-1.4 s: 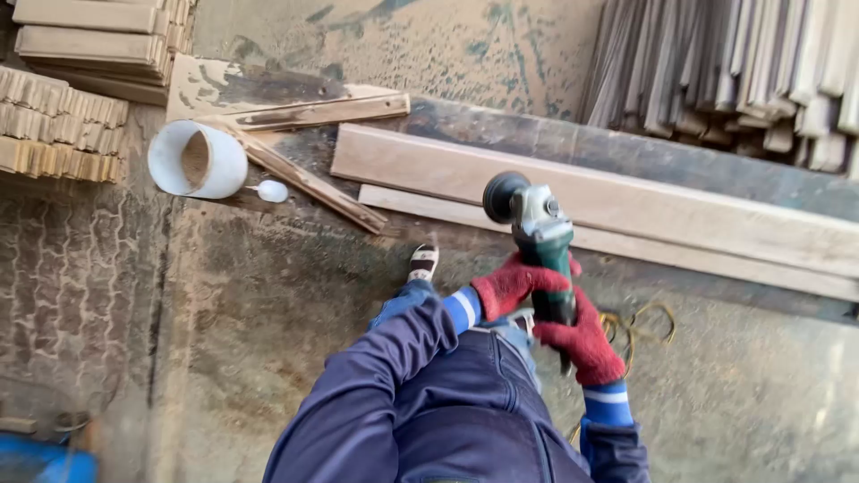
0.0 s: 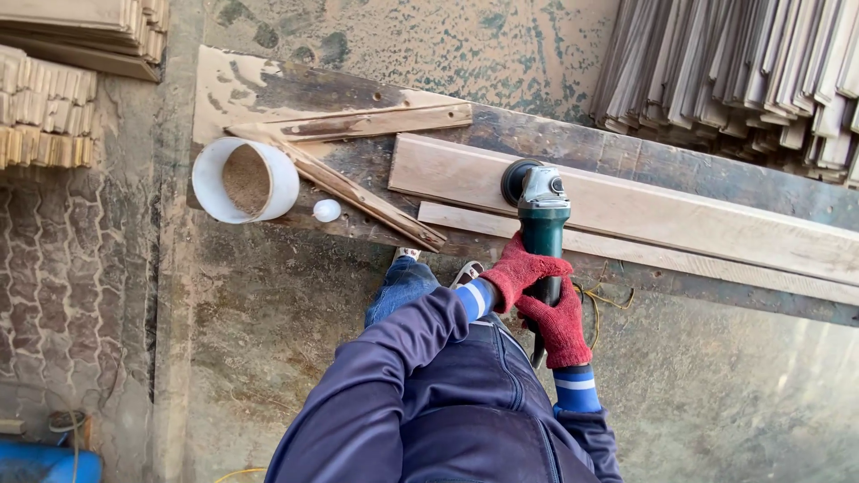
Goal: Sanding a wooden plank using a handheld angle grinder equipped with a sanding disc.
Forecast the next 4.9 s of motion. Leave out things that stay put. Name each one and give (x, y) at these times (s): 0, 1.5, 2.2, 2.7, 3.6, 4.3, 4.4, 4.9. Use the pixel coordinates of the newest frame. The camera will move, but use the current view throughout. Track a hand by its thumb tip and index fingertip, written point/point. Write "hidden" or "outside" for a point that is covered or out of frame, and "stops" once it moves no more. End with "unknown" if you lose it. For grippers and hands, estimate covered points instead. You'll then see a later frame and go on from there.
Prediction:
green angle grinder: (542, 228) (523, 216) (642, 244) (542, 214) (419, 206) (610, 247) (594, 243) (459, 225)
left hand: (570, 265)/(545, 240) (558, 242)/(534, 227) (665, 284)/(642, 256) (565, 245)/(549, 225) (458, 228)/(440, 217) (627, 287)/(607, 261) (615, 283)/(595, 258) (492, 246)/(476, 232)
right hand: (521, 299)/(543, 285) (506, 290)/(531, 267) (599, 300)/(618, 299) (519, 285)/(543, 274) (421, 281)/(446, 246) (560, 305)/(582, 301) (551, 305)/(572, 299) (458, 301)/(478, 275)

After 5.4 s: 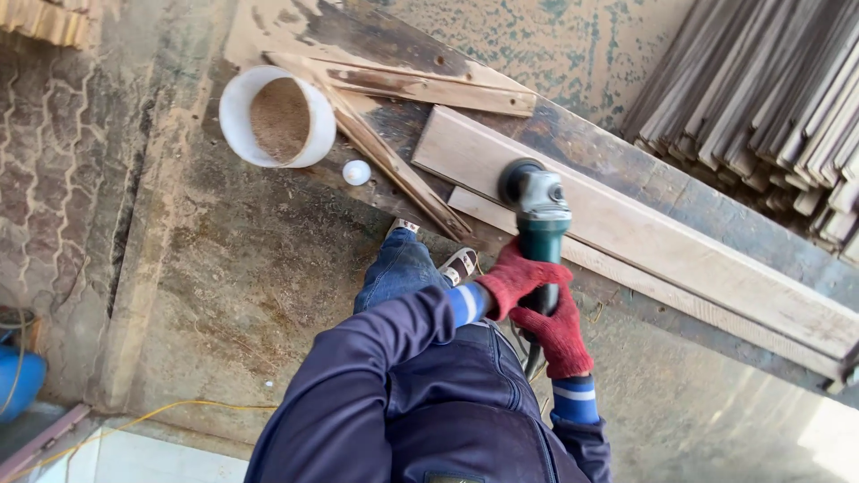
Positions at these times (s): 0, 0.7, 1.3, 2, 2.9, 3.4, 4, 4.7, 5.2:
green angle grinder: (541, 235) (478, 209) (534, 223) (585, 240) (496, 179) (510, 198) (575, 249) (593, 237) (662, 274)
left hand: (569, 272)/(551, 247) (517, 241)/(497, 223) (568, 254)/(545, 233) (604, 283)/(587, 256) (531, 206)/(514, 189) (541, 227)/(523, 210) (587, 293)/(578, 274) (618, 277)/(600, 250) (666, 319)/(645, 288)
right hand: (512, 312)/(538, 289) (464, 297)/(488, 267) (515, 300)/(540, 277) (536, 305)/(563, 300) (470, 260)/(500, 237) (485, 279)/(513, 253) (535, 318)/(551, 303) (553, 306)/(578, 294) (599, 324)/(618, 321)

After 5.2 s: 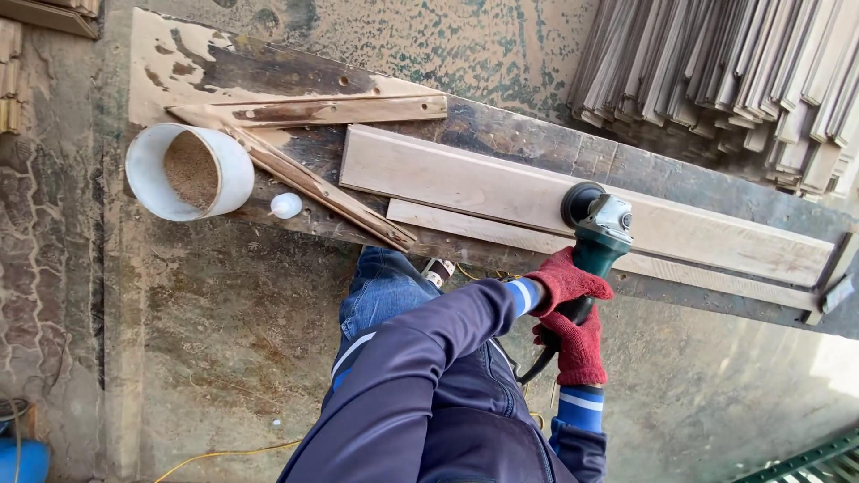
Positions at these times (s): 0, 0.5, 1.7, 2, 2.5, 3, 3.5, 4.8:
green angle grinder: (596, 251) (454, 213) (583, 255) (508, 241) (480, 236) (482, 246) (578, 269) (429, 219)
left hand: (606, 295)/(588, 266) (478, 247)/(467, 225) (608, 284)/(590, 257) (531, 260)/(516, 232) (507, 247)/(491, 228) (509, 267)/(493, 242) (602, 298)/(585, 268) (457, 230)/(443, 214)
right hand: (543, 311)/(563, 305) (432, 295)/(459, 272) (534, 320)/(557, 312) (478, 317)/(505, 301) (454, 317)/(483, 288) (453, 325)/(483, 298) (531, 331)/(552, 322) (414, 307)/(443, 274)

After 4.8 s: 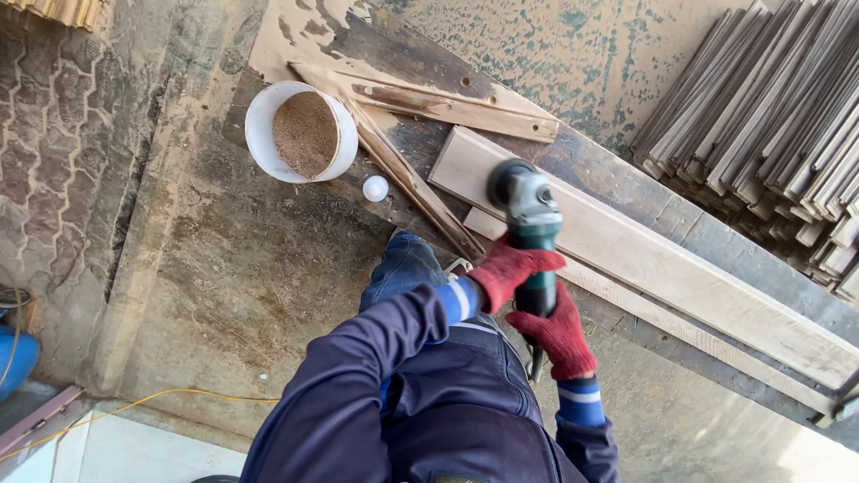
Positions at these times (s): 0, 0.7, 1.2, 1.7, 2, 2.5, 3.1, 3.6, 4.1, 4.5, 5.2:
green angle grinder: (533, 237) (640, 294) (481, 200) (578, 251) (666, 312) (634, 281) (464, 200) (580, 281) (668, 322) (608, 288) (710, 325)
left hand: (562, 257)/(543, 235) (657, 328)/(638, 295) (524, 218)/(500, 199) (597, 272)/(578, 244) (678, 338)/(662, 307) (655, 308)/(635, 277) (486, 224)/(481, 203) (607, 310)/(588, 277) (681, 349)/(665, 318) (636, 315)/(609, 284) (736, 354)/(704, 319)
right hand: (500, 319)/(529, 293) (574, 347)/(593, 342) (459, 292)/(485, 261) (532, 326)/(561, 311) (607, 361)/(627, 360) (583, 340)/(605, 334) (442, 292)/(472, 256) (534, 349)/(560, 338) (614, 360)/(630, 361) (566, 355)/(590, 332) (665, 374)/(683, 367)

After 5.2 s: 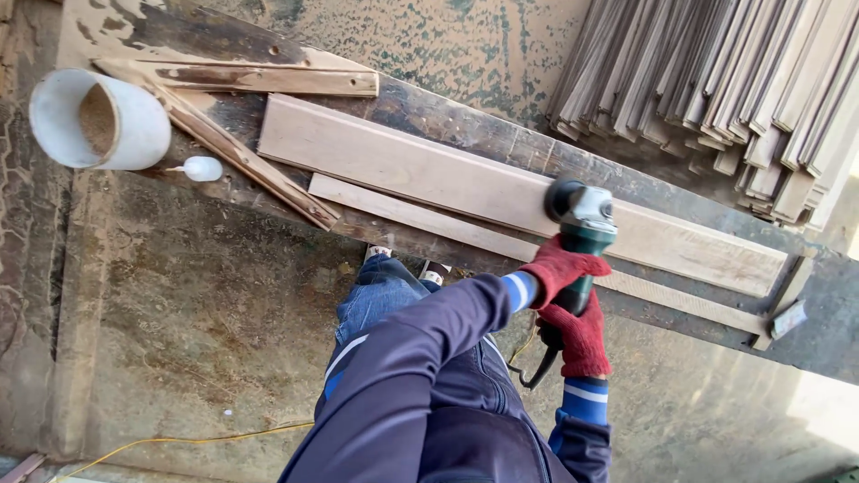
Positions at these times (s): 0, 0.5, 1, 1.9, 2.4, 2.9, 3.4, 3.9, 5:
green angle grinder: (582, 247) (571, 250) (485, 214) (622, 359) (621, 292) (576, 255) (492, 225) (494, 233) (503, 236)
wide wooden plank: (528, 201) (528, 201) (528, 201) (502, 193) (548, 201) (536, 201) (525, 208) stops
left hand: (611, 269)/(587, 246) (593, 276)/(576, 251) (491, 267)/(490, 225) (502, 183)/(504, 161) (343, 149)/(320, 115) (293, 115)/(278, 106) (491, 259)/(499, 241) (515, 262)/(508, 246) (525, 262)/(516, 242)
right hand: (542, 305)/(567, 297) (527, 310)/(551, 301) (456, 298)/(452, 261) (557, 400)/(573, 369) (571, 357)/(576, 319) (528, 323)/(532, 289) (463, 302)/(477, 274) (445, 298)/(475, 287) (461, 306)/(490, 283)

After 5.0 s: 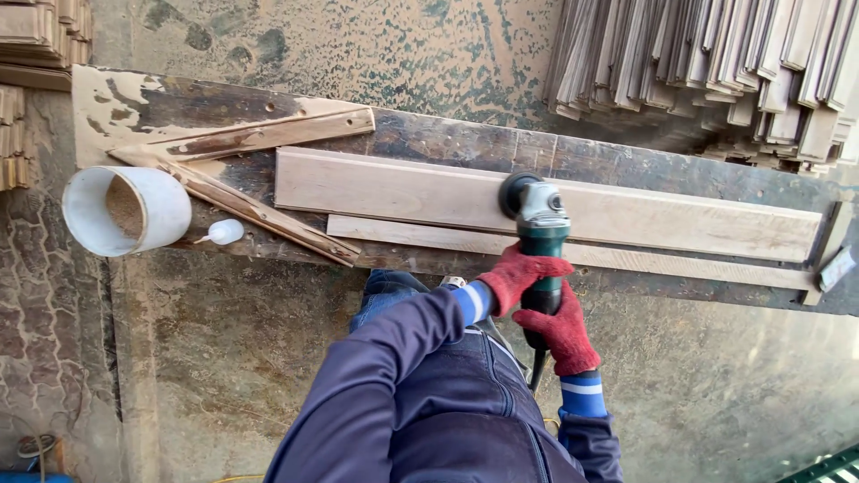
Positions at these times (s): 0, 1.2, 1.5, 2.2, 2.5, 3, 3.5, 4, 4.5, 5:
green angle grinder: (541, 244) (474, 236) (413, 224) (361, 220) (430, 235) (546, 250) (612, 276) (555, 268) (461, 264) (351, 245)
left hand: (568, 268)/(555, 247) (501, 259)/(493, 242) (442, 245)/(436, 232) (392, 239)/(386, 224) (463, 251)/(449, 237) (571, 270)/(557, 251) (643, 308)/(620, 281) (584, 304)/(569, 277) (481, 293)/(478, 270) (380, 262)/(379, 242)
right hand: (511, 321)/(536, 292) (446, 316)/(475, 286) (389, 310)/(419, 276) (353, 311)/(383, 264) (415, 319)/(444, 277) (518, 323)/(545, 295) (571, 338)/(596, 326) (511, 335)/(538, 322) (420, 331)/(453, 313) (348, 327)/(380, 274)

